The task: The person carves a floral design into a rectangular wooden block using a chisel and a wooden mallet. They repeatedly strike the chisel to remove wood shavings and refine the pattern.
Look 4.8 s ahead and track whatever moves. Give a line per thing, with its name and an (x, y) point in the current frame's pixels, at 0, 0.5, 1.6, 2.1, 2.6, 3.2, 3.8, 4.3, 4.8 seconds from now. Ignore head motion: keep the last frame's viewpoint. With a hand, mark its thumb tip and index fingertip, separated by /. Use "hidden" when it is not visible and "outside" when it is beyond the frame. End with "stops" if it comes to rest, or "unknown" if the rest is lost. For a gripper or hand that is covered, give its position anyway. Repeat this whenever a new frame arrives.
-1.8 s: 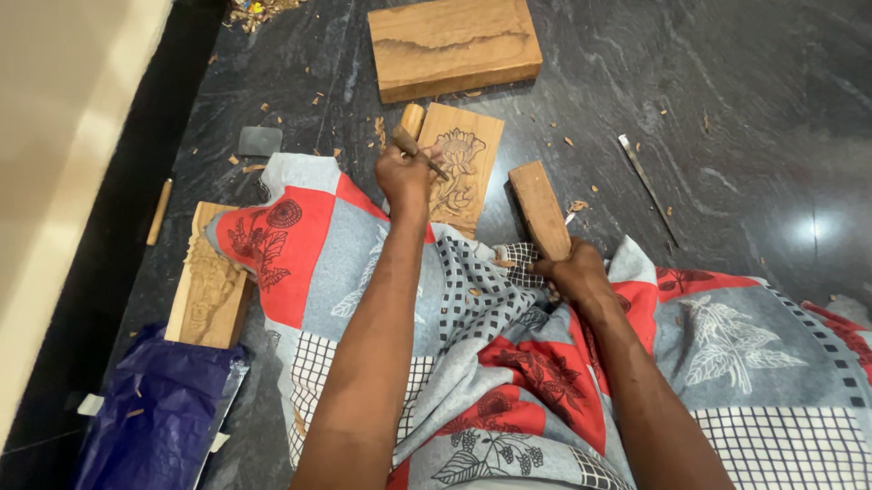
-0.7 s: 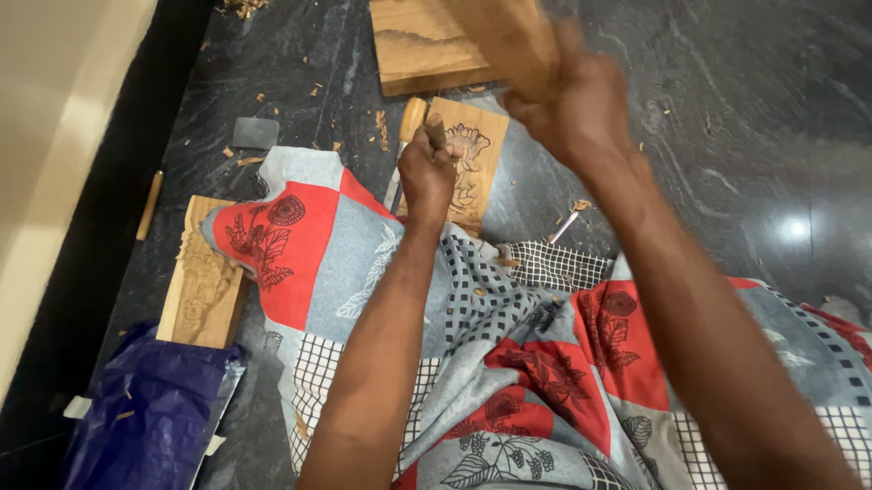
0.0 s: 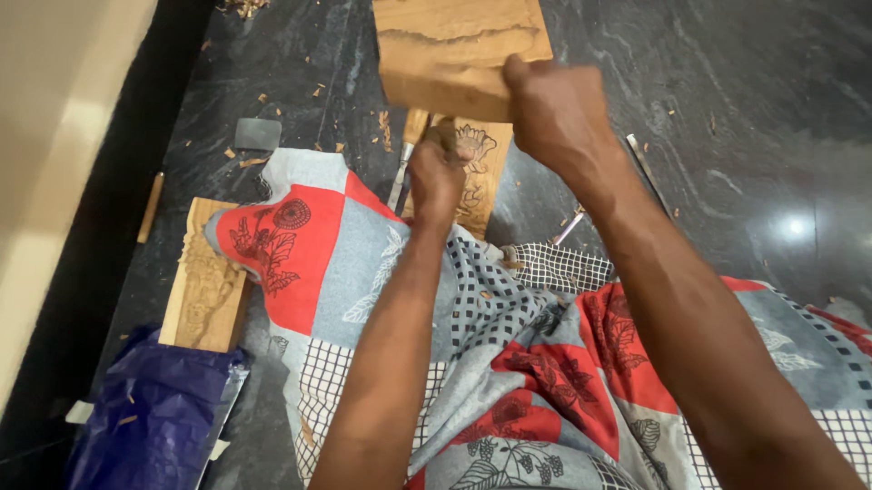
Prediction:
wooden mallet: (450, 84) (532, 68) (496, 16) (493, 44) (561, 64) (455, 65) (524, 66) (549, 52) (477, 100)
dark-handled chisel: (446, 140) (435, 138) (444, 131) (428, 135) (441, 142) (451, 134) (442, 136) (452, 137) (454, 144)
left hand: (449, 150)/(457, 128) (438, 144)/(442, 141) (450, 144)/(454, 135) (438, 133)/(439, 132) (445, 150)/(450, 139) (453, 143)/(460, 133) (452, 138)/(452, 134) (457, 145)/(461, 141) (456, 153)/(464, 145)
right hand: (521, 99)/(517, 80) (556, 135)/(593, 96) (516, 50)/(527, 12) (544, 97)/(559, 60) (575, 133)/(612, 96) (542, 94)/(536, 63) (570, 123)/(593, 91) (564, 117)/(601, 74) (553, 129)/(550, 101)

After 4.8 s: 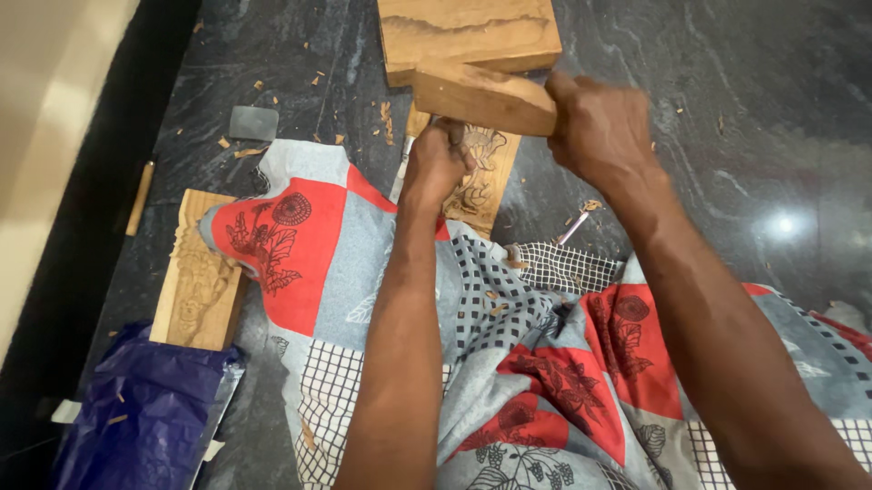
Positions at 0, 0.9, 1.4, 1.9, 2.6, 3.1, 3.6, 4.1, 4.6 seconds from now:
wooden mallet: (486, 99) (578, 214) (576, 213) (572, 212) (616, 262) (616, 262) (616, 262) (576, 221) (548, 182)
dark-handled chisel: (454, 139) (398, 130) (401, 129) (427, 144) (433, 160) (438, 125) (446, 73) (550, 130) (575, 171)
left hand: (457, 148)/(465, 140) (399, 118)/(397, 114) (410, 118)/(401, 100) (429, 146)/(420, 151) (438, 164)/(421, 177) (452, 188)/(446, 188) (468, 67)/(463, 58) (575, 132)/(566, 112) (631, 175)/(626, 165)
right hand: (559, 125)/(557, 96) (545, 259)/(555, 257) (546, 256)/(565, 250) (548, 258)/(596, 242) (486, 240)/(501, 234) (523, 218)/(525, 201) (542, 223)/(548, 189) (567, 258)/(587, 246) (564, 244)/(578, 237)

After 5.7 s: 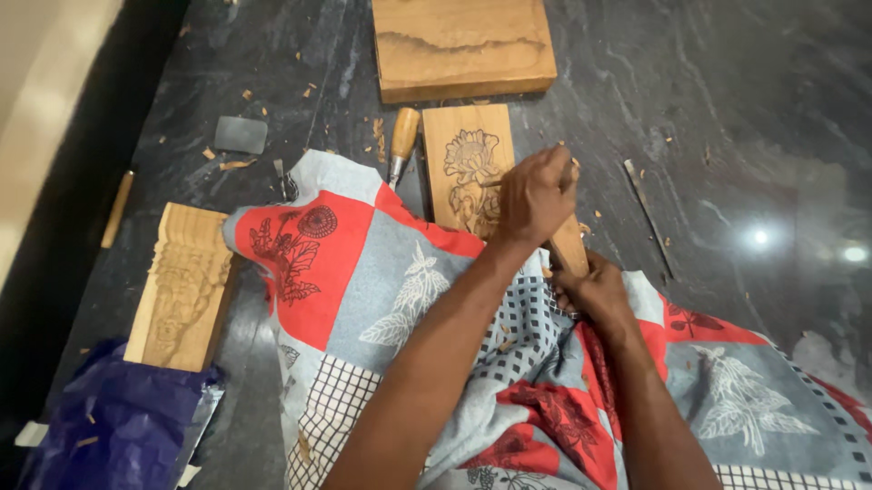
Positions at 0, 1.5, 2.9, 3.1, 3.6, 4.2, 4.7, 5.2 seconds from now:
wooden mallet: (567, 245) (601, 197) (601, 197) (605, 201) (675, 201) (717, 227) (684, 211) (626, 223)
dark-handled chisel: (531, 177) hidden (517, 148) (585, 182) (576, 201) (568, 207) (572, 202) (568, 208)
wooden block with floral carving: (469, 171) (476, 207) (496, 213) stops
left hand: (570, 173)/(561, 169) (462, 176)/(453, 172) (527, 160)/(518, 148) (597, 191)/(604, 173) (593, 214)/(603, 200) (584, 207)/(588, 200) stops
right hand: (557, 278)/(556, 265) (532, 297)/(528, 287) (576, 239)/(608, 214) (601, 238)/(621, 238) (651, 257)/(649, 246) (659, 286)/(679, 273) (635, 267)/(671, 231) (614, 280)/(641, 233)

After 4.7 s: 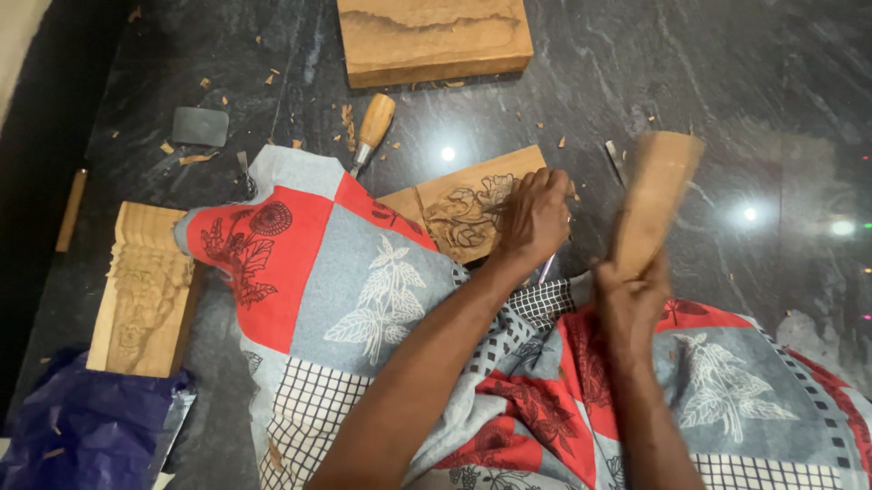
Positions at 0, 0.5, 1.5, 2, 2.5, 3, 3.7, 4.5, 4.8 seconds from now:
wooden mallet: (651, 204) (595, 216) (684, 200) (686, 197) (676, 187) (630, 188) (630, 198) (600, 192) (607, 186)
dark-handled chisel: (544, 195) (539, 201) (543, 194) (543, 191) (542, 186) (541, 188) (544, 191) (536, 186) (532, 178)
left hand: (559, 204)/(560, 193) (553, 202)/(556, 193) (554, 201)/(559, 187) (557, 200)/(562, 184) (552, 192)/(563, 176) (553, 197)/(561, 176) (557, 193)/(554, 182) (553, 194)/(555, 179) (548, 177)/(549, 167)
right hand: (605, 261)/(640, 225) (584, 274)/(610, 227) (626, 253)/(659, 229) (626, 250)/(659, 226) (621, 247)/(658, 213) (598, 251)/(624, 218) (597, 257)/(623, 221) (593, 254)/(617, 198) (595, 243)/(628, 191)

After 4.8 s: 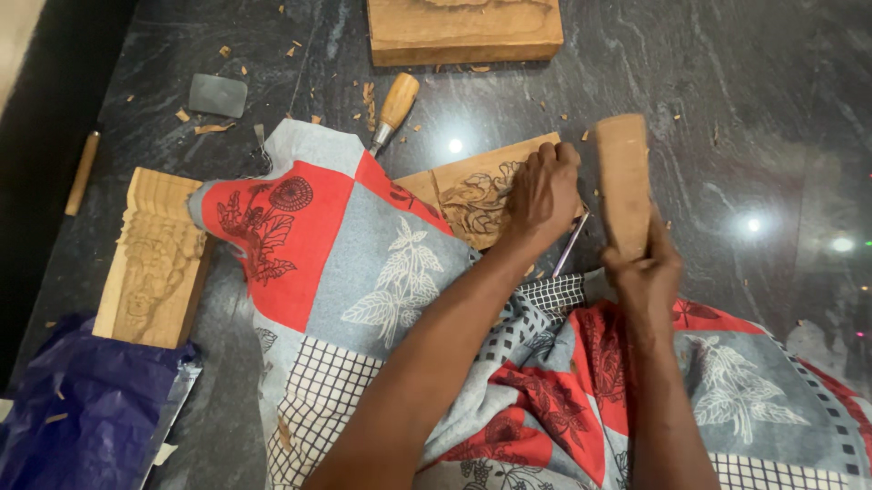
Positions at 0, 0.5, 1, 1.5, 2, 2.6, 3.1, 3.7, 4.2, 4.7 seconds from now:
wooden mallet: (624, 186) (613, 158) (624, 174) (611, 201) (610, 250) (605, 268) (598, 264) (607, 265) (663, 218) (710, 168)
dark-handled chisel: (549, 173) (544, 165) (549, 185) (546, 196) (566, 221) (561, 227) (576, 174) (568, 189) (563, 179) (564, 173)
left hand: (566, 173)/(567, 164) (560, 157)/(557, 147) (568, 193)/(570, 181) (561, 208)/(569, 191) (566, 232)/(564, 214) (529, 245)/(540, 228) (584, 181)/(592, 170) (582, 194)/(588, 180) (581, 179)/(587, 170) (582, 171)/(589, 160)
right hand: (609, 244)/(647, 194) (611, 225)/(636, 165) (605, 240)/(638, 190) (597, 262)/(631, 210) (567, 306)/(605, 266) (564, 328)/(605, 279) (577, 306)/(582, 296) (587, 303)/(590, 305) (636, 277)/(666, 258) (672, 236)/(720, 188)

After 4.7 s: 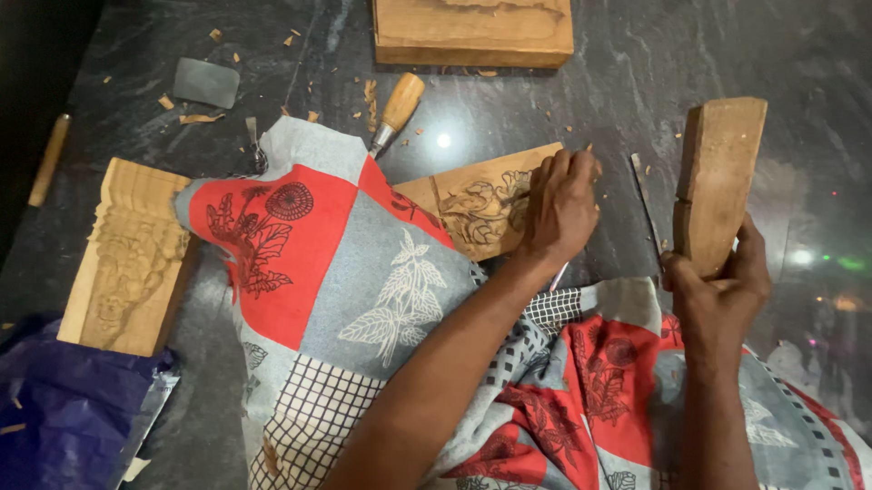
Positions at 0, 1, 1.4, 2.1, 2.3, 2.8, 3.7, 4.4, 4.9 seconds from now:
wooden mallet: (717, 186) (638, 163) (620, 176) (608, 180) (625, 184) (646, 216) (623, 212) (615, 227) (602, 253)
dark-handled chisel: (567, 181) (563, 182) (558, 185) (543, 188) (548, 187) (557, 199) (549, 194) (545, 197) (518, 167)
left hand: (585, 180)/(594, 170) (578, 188)/(587, 168) (583, 191)/(584, 171) (578, 195)/(574, 172) (579, 194)/(581, 177) (574, 217)/(584, 201) (571, 209)/(580, 190) (572, 202)/(572, 193) (513, 179)/(506, 174)
right hand: (674, 253)/(725, 207) (630, 225)/(670, 170) (620, 234)/(648, 188) (601, 239)/(628, 183) (616, 243)/(637, 203) (604, 273)/(638, 234) (597, 267)/(627, 225) (583, 278)/(606, 242) (568, 307)/(590, 276)

